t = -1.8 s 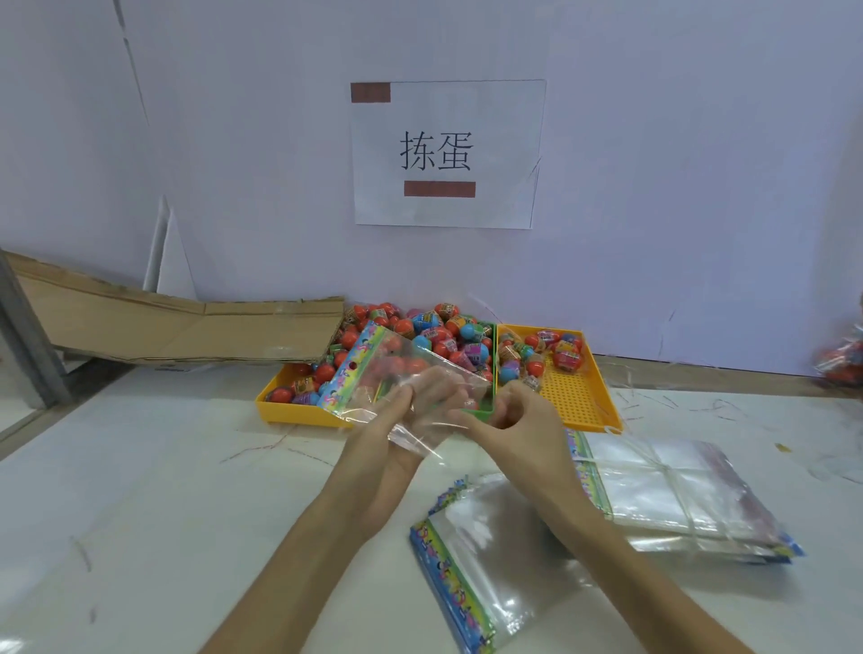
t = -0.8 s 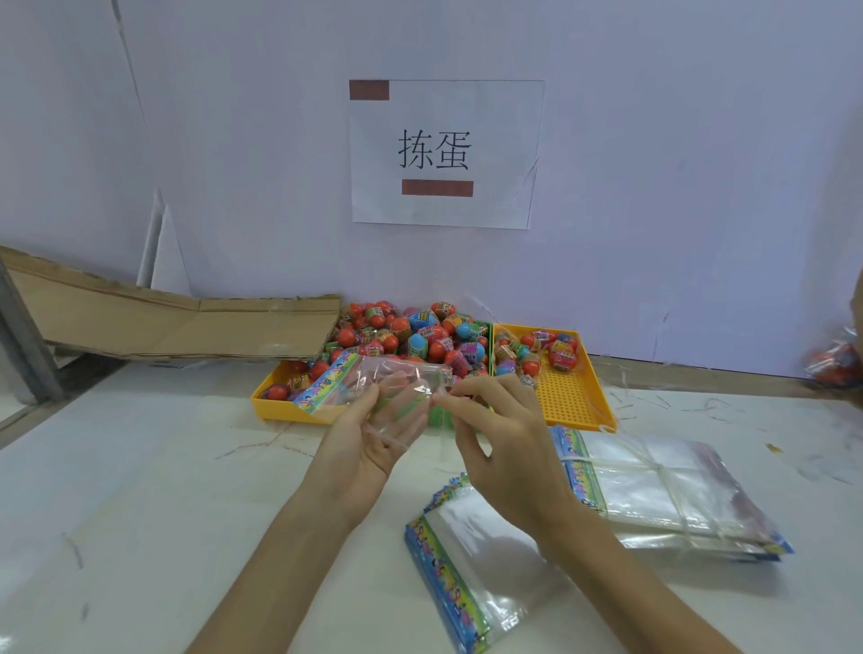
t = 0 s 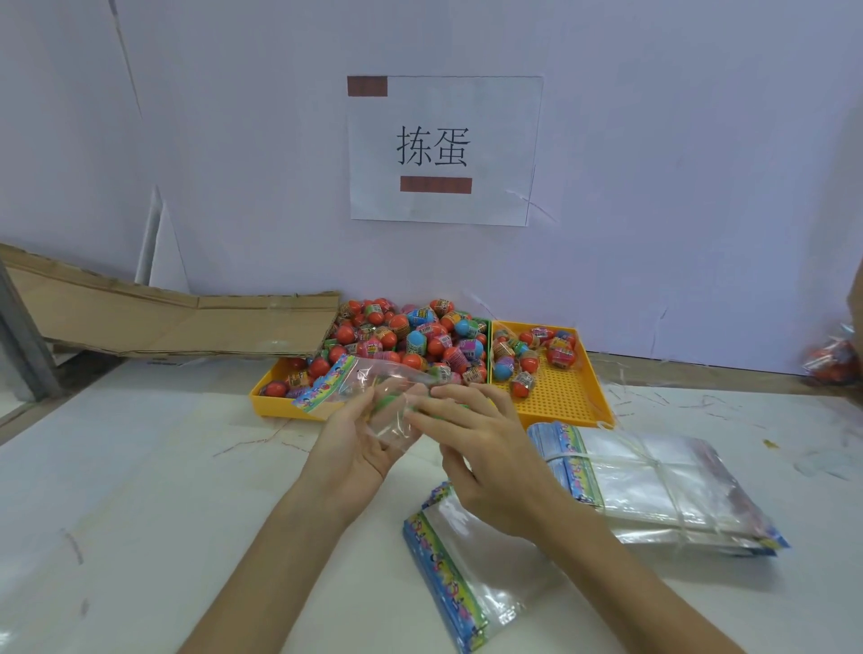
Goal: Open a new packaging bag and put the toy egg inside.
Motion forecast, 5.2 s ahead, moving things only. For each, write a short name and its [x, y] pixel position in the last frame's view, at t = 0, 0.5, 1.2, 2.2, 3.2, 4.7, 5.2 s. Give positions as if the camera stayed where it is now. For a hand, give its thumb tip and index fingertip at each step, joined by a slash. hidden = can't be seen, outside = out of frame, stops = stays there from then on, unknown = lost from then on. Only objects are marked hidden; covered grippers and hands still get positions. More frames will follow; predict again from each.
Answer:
clear plastic bag with colorful header: [367, 392] [381, 396] [383, 385] [395, 390] [338, 403] hidden [327, 429]
red toy egg with green wrapper: hidden hidden hidden hidden hidden [405, 427] [386, 419]
left hand: [377, 385]/[411, 382] [392, 378]/[433, 379] [403, 383]/[435, 387] [376, 368]/[415, 376] [302, 383]/[336, 367] unknown
right hand: [447, 444]/[409, 415] [445, 459]/[394, 404] [426, 497]/[394, 411] [414, 496]/[382, 402] [470, 382]/[461, 360] [399, 437]/[399, 409] [393, 432]/[410, 409]

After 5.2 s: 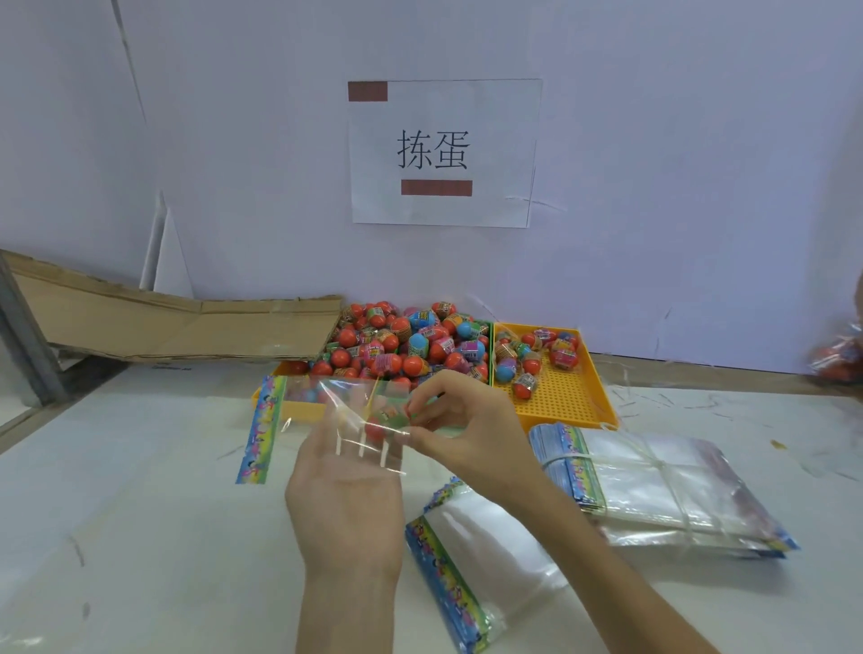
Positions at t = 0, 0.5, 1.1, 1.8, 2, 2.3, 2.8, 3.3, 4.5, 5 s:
clear plastic bag with colorful header: [328, 430] [400, 416] [396, 433] [396, 433] [399, 436] [397, 432] [406, 432] [356, 455] [338, 463] [360, 453]
red toy egg with green wrapper: [387, 421] [422, 402] [414, 418] [407, 416] [405, 419] [405, 419] [406, 419] [335, 438] [317, 441] [344, 434]
red toy egg with pink wrapper: hidden hidden hidden hidden hidden hidden hidden [455, 384] [417, 430] [403, 415]
right hand: [394, 434]/[411, 410] [415, 418]/[440, 377] [409, 430]/[435, 419] [422, 423]/[416, 402] [417, 427]/[414, 406] [411, 431]/[415, 409] [416, 413]/[420, 410] [460, 390]/[440, 367] [418, 436]/[419, 416] [412, 419]/[414, 399]

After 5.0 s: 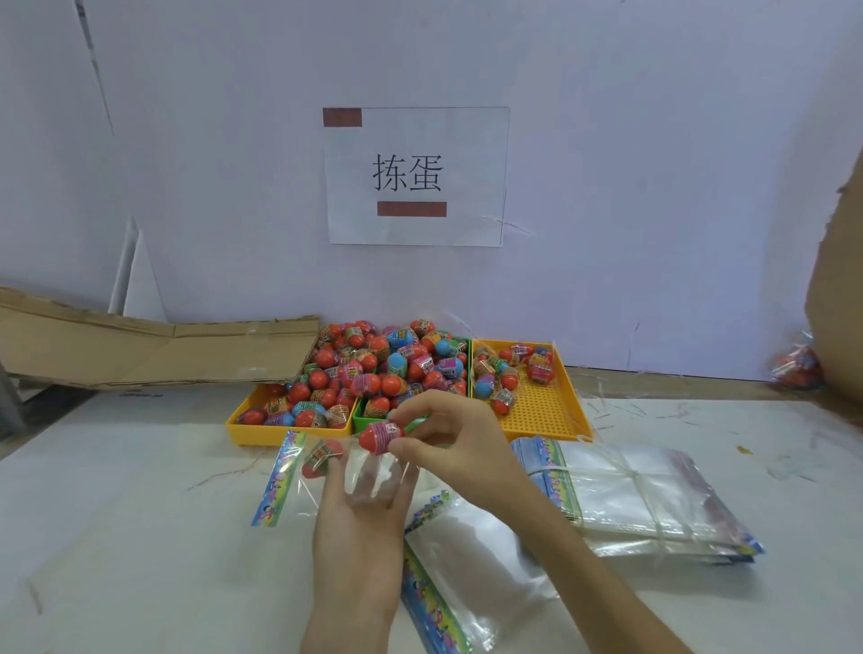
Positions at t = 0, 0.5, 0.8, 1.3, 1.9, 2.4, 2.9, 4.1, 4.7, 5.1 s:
clear plastic bag with colorful header: [337, 477] [335, 467] [334, 472] [340, 466] [375, 452] [347, 475] [348, 477] [349, 464] [344, 465] [338, 478]
red toy egg with green wrapper: [321, 458] [327, 447] [319, 453] [321, 446] [357, 443] [321, 473] [319, 477] [328, 457] [322, 457] [311, 475]
red toy egg with pink wrapper: [380, 437] [380, 449] [414, 415] [409, 430] [398, 431] [361, 457] [367, 454] [367, 440] [368, 439] [361, 460]
red toy egg with green band: [503, 402] [503, 402] hidden hidden hidden hidden [506, 402] [381, 469] [354, 469] [347, 483]
left hand: [341, 444]/[369, 430] [343, 446]/[373, 425] [325, 451]/[348, 426] [326, 443]/[353, 418] [385, 442]/[413, 426] [350, 464]/[378, 442] [344, 472]/[376, 446] [363, 444]/[396, 424] [366, 444]/[386, 438] [352, 458]/[368, 444]
right hand: [390, 441]/[391, 420] [387, 450]/[391, 431] [421, 420]/[423, 407] [409, 434]/[413, 415] [401, 434]/[428, 404] [456, 403]/[439, 384] [493, 408]/[489, 391] [413, 440]/[388, 441] [431, 443]/[385, 439] [433, 413]/[422, 408]

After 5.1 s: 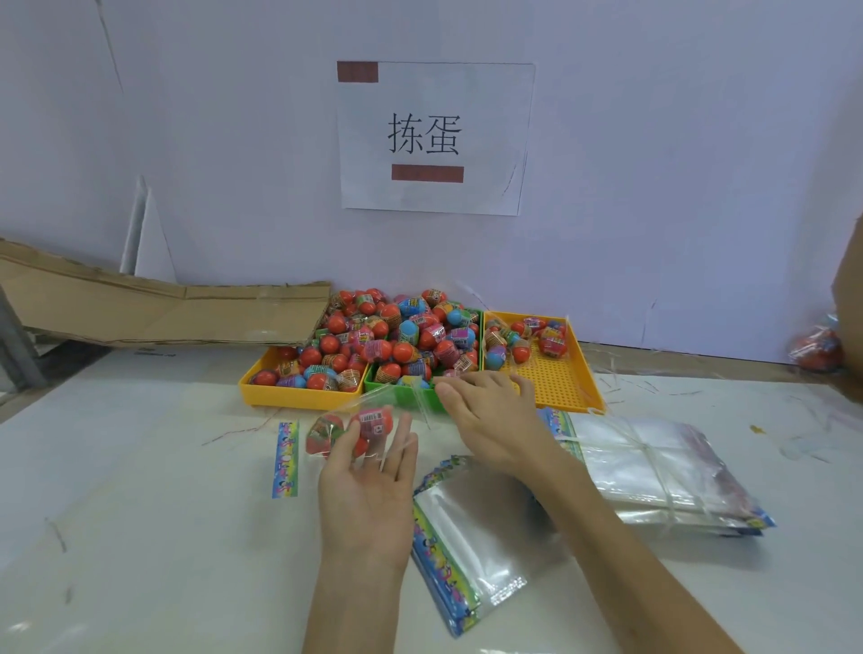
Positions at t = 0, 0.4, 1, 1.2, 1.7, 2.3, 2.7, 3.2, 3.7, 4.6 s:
clear plastic bag with colorful header: [351, 438] [347, 438] [349, 434] [353, 435] [347, 430] [384, 381] [468, 432] [434, 425] [431, 430] [405, 423]
red toy egg with green wrapper: [324, 434] [320, 434] [323, 423] [326, 422] [319, 413] [371, 366] [458, 461] [430, 452] [430, 457] [400, 450]
red toy egg with pink wrapper: [374, 422] [368, 417] [372, 414] [373, 412] [365, 401] [399, 353] [450, 407] [406, 402] [408, 416] [382, 422]
red toy egg with green band: [359, 444] [351, 445] [351, 439] [352, 437] [353, 431] [396, 387] [492, 441] [459, 430] [457, 441] [432, 434]
red toy egg with purple wrapper: hidden [449, 364] [415, 409] [402, 427] [382, 431] [433, 373] [487, 395] [436, 381] [446, 400] [419, 405]
left hand: [364, 420]/[380, 407] [352, 419]/[374, 403] [369, 413]/[379, 393] [372, 414]/[383, 394] [350, 403]/[385, 382] [345, 392]/[390, 368] [447, 412]/[465, 396] [436, 411]/[431, 382] [422, 403]/[416, 399] [353, 392]/[356, 393]
right hand: [445, 380]/[434, 375] [457, 361]/[438, 362] [422, 410]/[417, 394] [414, 424]/[413, 410] [388, 426]/[384, 410] [457, 359]/[444, 358] [483, 365]/[469, 362] [427, 384]/[426, 375] [440, 374]/[440, 371] [424, 379]/[436, 384]

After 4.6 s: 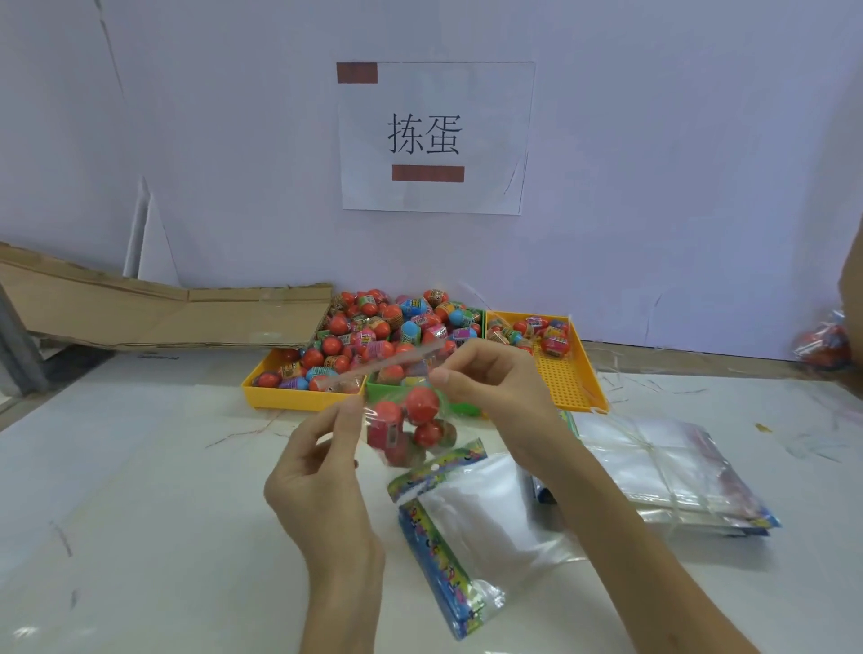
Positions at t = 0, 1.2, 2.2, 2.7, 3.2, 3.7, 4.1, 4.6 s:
clear plastic bag with colorful header: [407, 425] [404, 429] [394, 432] [383, 448] [409, 464] [423, 484] [425, 489] [433, 500]
red toy egg with green wrapper: [402, 452] [391, 455] [389, 465] [380, 480] [387, 500] [411, 513] [416, 516] [424, 527]
red toy egg with pink wrapper: [384, 423] [383, 414] [384, 427] [363, 445] [389, 464] [409, 476] [413, 478] hidden
red toy egg with green band: [434, 436] [427, 446] [421, 447] [414, 460] [420, 482] [435, 496] [435, 499] [441, 506]
red toy egg with purple wrapper: [421, 406] [426, 405] [413, 411] [404, 422] [410, 445] [423, 461] [424, 466] [425, 476]
left hand: [355, 394]/[358, 395] [385, 407]/[403, 405] [366, 402]/[369, 403] [311, 409]/[334, 411] [355, 407]/[367, 406] [387, 409]/[399, 397] [392, 411]/[399, 394] [402, 418]/[411, 411]
right hand: [426, 380]/[437, 385] [391, 412]/[399, 394] [415, 388]/[418, 391] [414, 391]/[422, 395] [417, 397]/[433, 377] [398, 395]/[394, 388] [393, 403]/[387, 395] [403, 406]/[398, 410]

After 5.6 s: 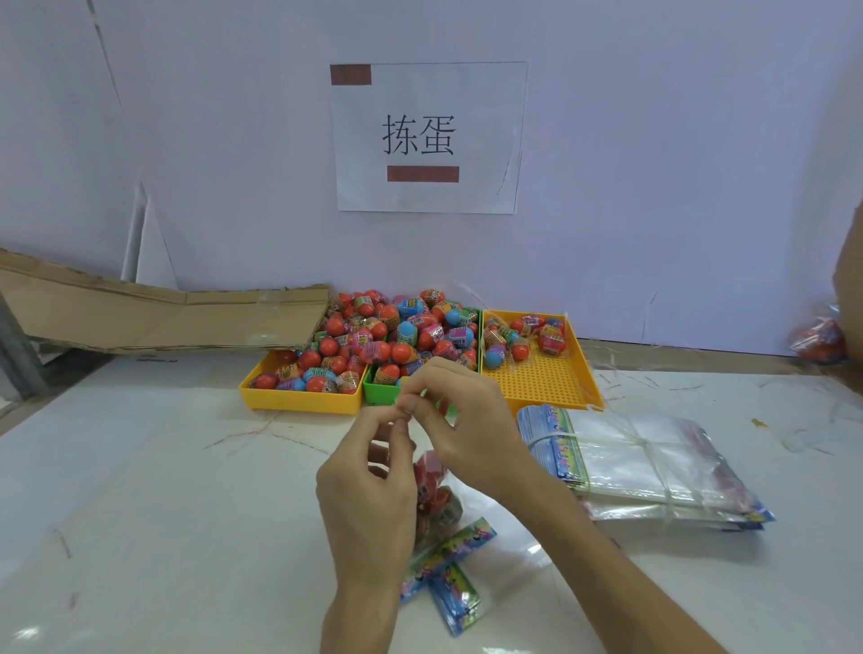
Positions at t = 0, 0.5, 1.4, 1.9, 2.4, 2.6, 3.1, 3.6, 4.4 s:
clear plastic bag with colorful header: [434, 502] [431, 503] [413, 479] [403, 472] [409, 473] [415, 476] [416, 479] [401, 480] [396, 441]
red toy egg with green wrapper: [423, 529] [421, 529] hidden hidden hidden hidden hidden hidden [424, 457]
red toy egg with pink wrapper: hidden hidden [397, 481] [381, 478] [388, 476] [392, 479] [393, 480] [379, 481] [386, 457]
red toy egg with green band: [442, 507] [441, 508] [415, 510] [405, 502] [409, 501] [412, 504] [414, 505] [398, 505] [413, 427]
red toy egg with purple wrapper: [430, 469] [430, 471] [420, 471] [410, 465] [417, 468] [420, 471] [423, 472] [408, 473] [379, 418]
thin clear adhesive backing strip: hidden hidden [442, 380] hidden hidden hidden [603, 258] stops
left hand: [405, 417]/[418, 412] [398, 418]/[409, 407] [367, 415]/[383, 413] [335, 413]/[349, 408] [346, 408]/[358, 402] [348, 412]/[360, 403] [351, 409]/[366, 406] [325, 413]/[339, 404] [391, 403]/[347, 403]
right hand: [409, 397]/[403, 404] [399, 404]/[392, 406] [466, 344]/[461, 351] [586, 278]/[578, 275] [637, 371]/[629, 358] [639, 318]/[623, 302] [625, 357]/[592, 340] [422, 449]/[418, 449] [441, 394]/[434, 402]

